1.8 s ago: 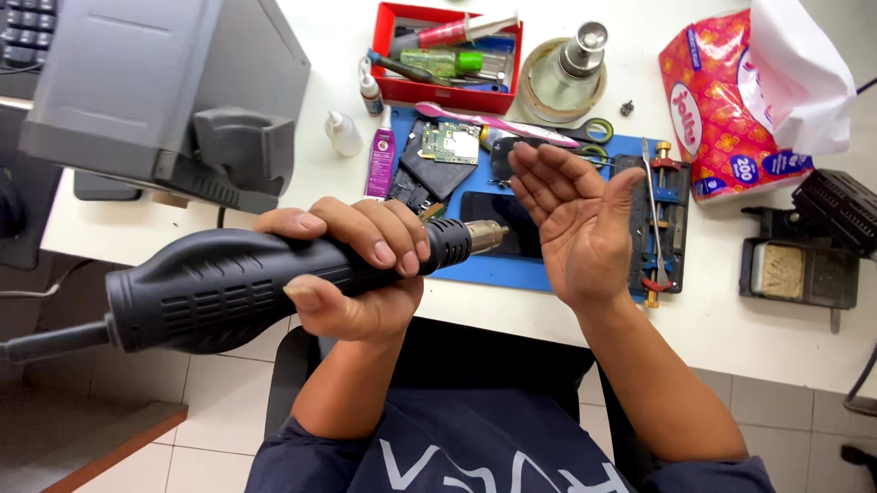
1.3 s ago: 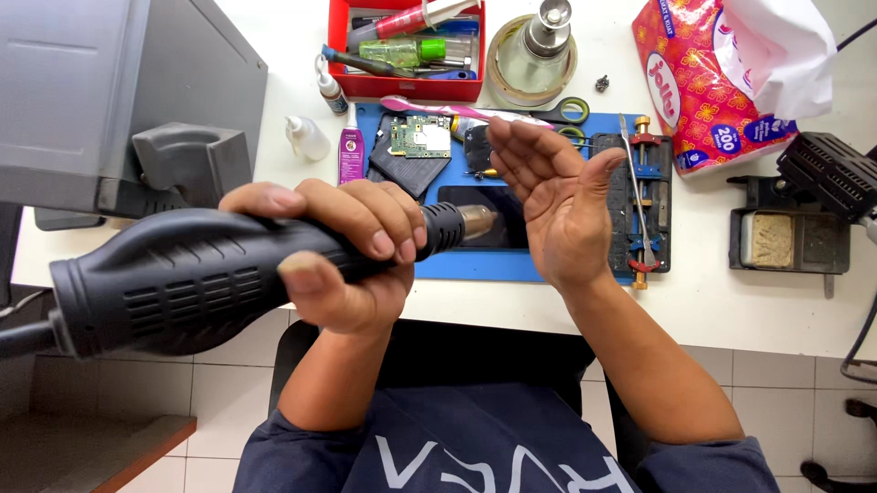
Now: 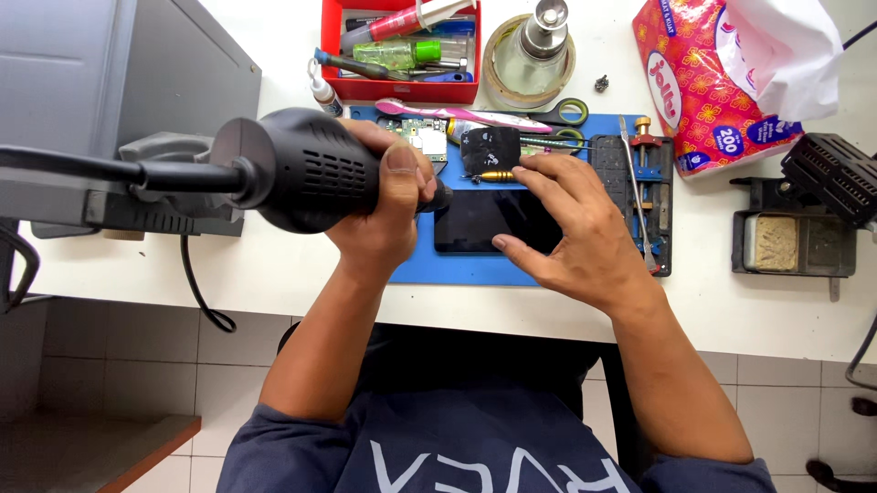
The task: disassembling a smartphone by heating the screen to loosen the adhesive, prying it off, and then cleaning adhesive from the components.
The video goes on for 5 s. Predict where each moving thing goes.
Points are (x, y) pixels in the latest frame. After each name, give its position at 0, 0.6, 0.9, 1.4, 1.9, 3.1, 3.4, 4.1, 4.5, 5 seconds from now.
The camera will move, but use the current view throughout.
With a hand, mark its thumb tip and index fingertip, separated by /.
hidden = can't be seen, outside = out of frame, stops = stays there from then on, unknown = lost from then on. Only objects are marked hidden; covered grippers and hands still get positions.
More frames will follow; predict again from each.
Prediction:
black hot air gun: (336, 174) (317, 164) (339, 159) (362, 163) (394, 161) (452, 164) (451, 170) (447, 193) (453, 200) (438, 210)
left hand: (407, 146)/(394, 151) (384, 134)/(367, 139) (400, 132)/(382, 135) (419, 136)/(406, 138) (446, 134)/(433, 136) (500, 143)/(489, 142) (501, 153)/(492, 153) (494, 178)/(485, 175) (501, 183)/(491, 181) (490, 195)/(478, 193)
right hand: (499, 231)/(515, 169) (517, 237)/(537, 166) (512, 241)/(534, 171) (509, 251)/(532, 177) (520, 257)/(543, 172) (617, 205)/(600, 140) (614, 201)/(596, 142) (603, 195)/(579, 146) (604, 193)/(582, 147) (586, 198)/(559, 166)

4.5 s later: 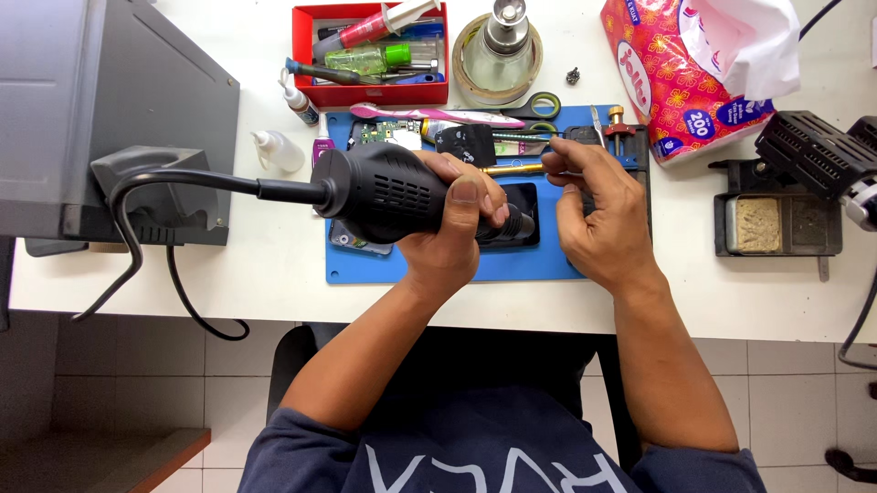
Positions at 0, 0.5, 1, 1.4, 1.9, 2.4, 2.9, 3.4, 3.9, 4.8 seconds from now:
black hot air gun: (418, 197) (404, 208) (360, 221) (313, 234) (279, 245) (261, 245) (252, 240) (253, 239) (244, 231) (256, 184)
left hand: (463, 178)/(454, 177) (453, 191)/(442, 189) (404, 202)/(395, 200) (359, 209)/(348, 210) (327, 218)/(319, 216) (315, 212)/(302, 213) (303, 209)/(294, 210) (309, 210)/(298, 210) (295, 199)/(284, 199) (308, 147)/(298, 153)
right hand: (577, 185)/(551, 140) (559, 191)/(529, 160) (531, 198)/(505, 172) (482, 239)/(469, 183) (453, 267)/(462, 168) (474, 262)/(475, 173) (498, 261)/(498, 166) (494, 251)/(484, 171) (489, 252)/(485, 170) (495, 253)/(492, 170)

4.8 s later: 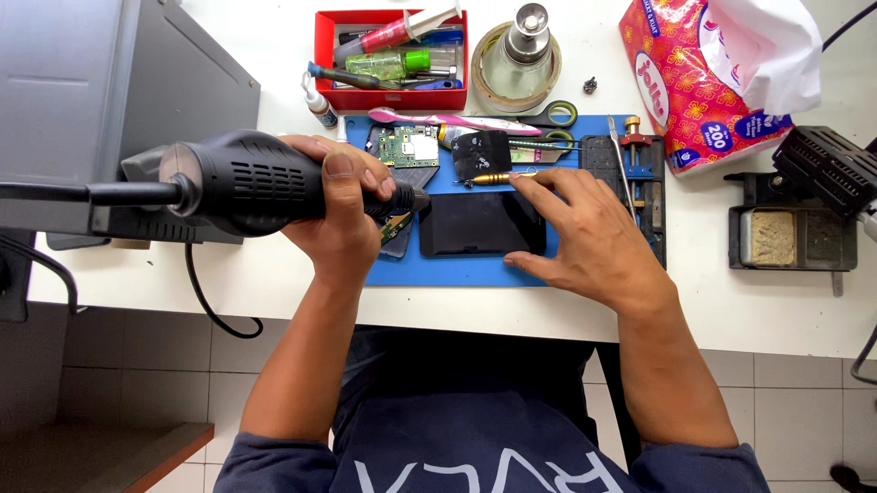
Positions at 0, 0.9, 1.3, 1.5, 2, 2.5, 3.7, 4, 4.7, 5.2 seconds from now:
black hot air gun: (288, 186) (343, 179) (376, 174) (393, 175) (425, 171) (432, 180) (420, 214) (408, 221) (363, 243) (319, 253)
left hand: (339, 151)/(328, 156) (384, 148)/(378, 146) (419, 148)/(409, 146) (436, 146)/(426, 146) (466, 144)/(456, 146) (473, 160)/(463, 160) (462, 193)/(452, 193) (453, 204)/(443, 202) (411, 221)/(399, 216) (368, 231)/(358, 226)
right hand: (512, 258)/(512, 176) (521, 255)/(522, 169) (523, 256)/(534, 156) (526, 259)/(538, 152) (562, 286)/(567, 141) (639, 225)/(554, 143) (617, 213)/(545, 144) (611, 213)/(538, 145) stops

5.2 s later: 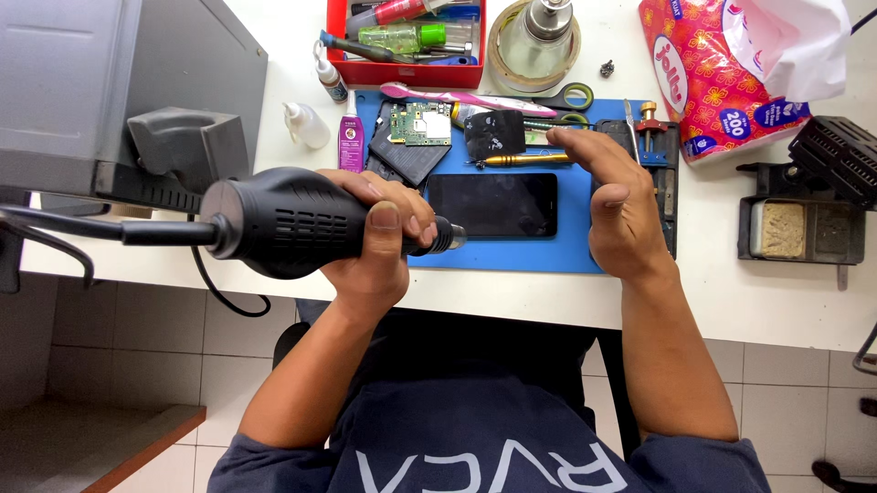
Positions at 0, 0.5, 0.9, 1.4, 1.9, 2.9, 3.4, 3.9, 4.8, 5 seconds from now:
black hot air gun: (332, 225) (301, 217) (290, 206) (298, 178) (316, 163) (276, 174) (298, 166) (322, 160) (342, 166) (356, 165)
left hand: (383, 203)/(372, 199) (360, 194)/(350, 190) (350, 183)/(340, 178) (354, 144)/(347, 146) (369, 133)/(358, 135) (269, 137)/(274, 133) (290, 126)/(291, 121) (319, 118)/(319, 116) (366, 134)/(359, 128) (387, 131)/(377, 129)
right hand: (627, 194)/(553, 125) (615, 199)/(542, 132) (617, 197)/(548, 130) (621, 194)/(556, 126) (603, 201)/(543, 134) (430, 325)/(423, 212) unknown

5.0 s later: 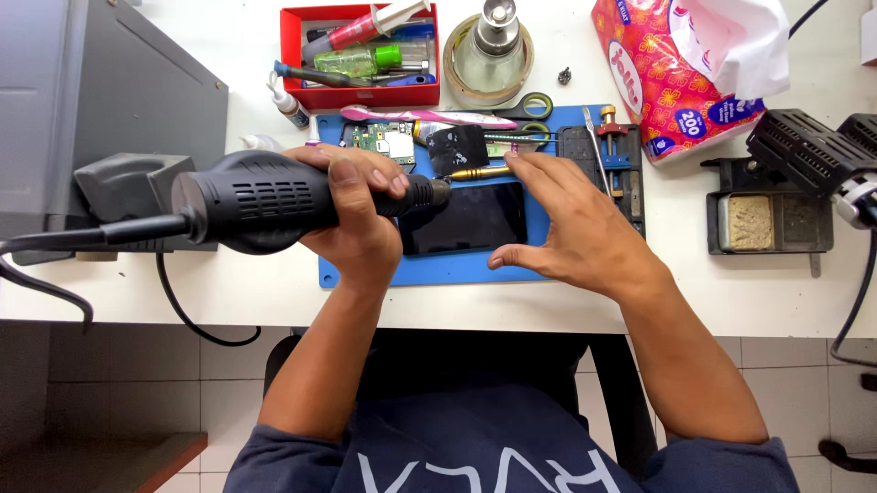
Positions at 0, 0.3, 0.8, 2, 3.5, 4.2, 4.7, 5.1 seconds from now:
black hot air gun: (308, 199) (328, 194) (380, 189) (346, 231) (329, 220) (179, 179) (134, 172) (165, 210)
left hand: (336, 163)/(328, 162) (356, 160)/(346, 158) (408, 161)/(402, 152) (381, 210)/(375, 201) (265, 262)/(266, 182) (202, 287)/(225, 203) (248, 267)/(273, 237) (261, 268)/(274, 242)
right hand: (487, 260)/(504, 157) (491, 262)/(508, 154) (505, 274)/(523, 139) (574, 201)/(530, 125) (425, 211)/(400, 201) (205, 112)/(198, 117) (110, 119)/(116, 104) (127, 159)/(148, 152)

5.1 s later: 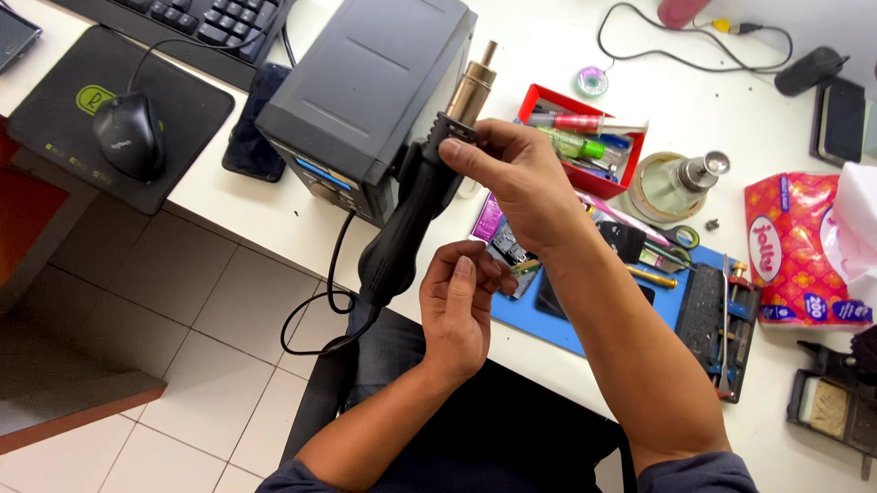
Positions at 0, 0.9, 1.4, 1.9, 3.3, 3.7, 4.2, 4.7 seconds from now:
black smartphone: (575, 299) (575, 299) (574, 301) (574, 301) (583, 301) (583, 283) (551, 270) (526, 259)
left hand: (463, 262)/(480, 246) (532, 274)/(544, 261) (557, 248)/(564, 234) (573, 261)/(576, 244) (593, 261)/(602, 245) (549, 277)/(594, 257) (539, 263)/(591, 242) (523, 252)/(580, 233)
right hand: (443, 140)/(451, 140) (622, 310)/(645, 268) (624, 335)/(647, 285) (627, 346)/(644, 289) (636, 338)/(745, 285) (637, 339)/(759, 283) (603, 333)/(704, 278) (682, 269)/(694, 250)

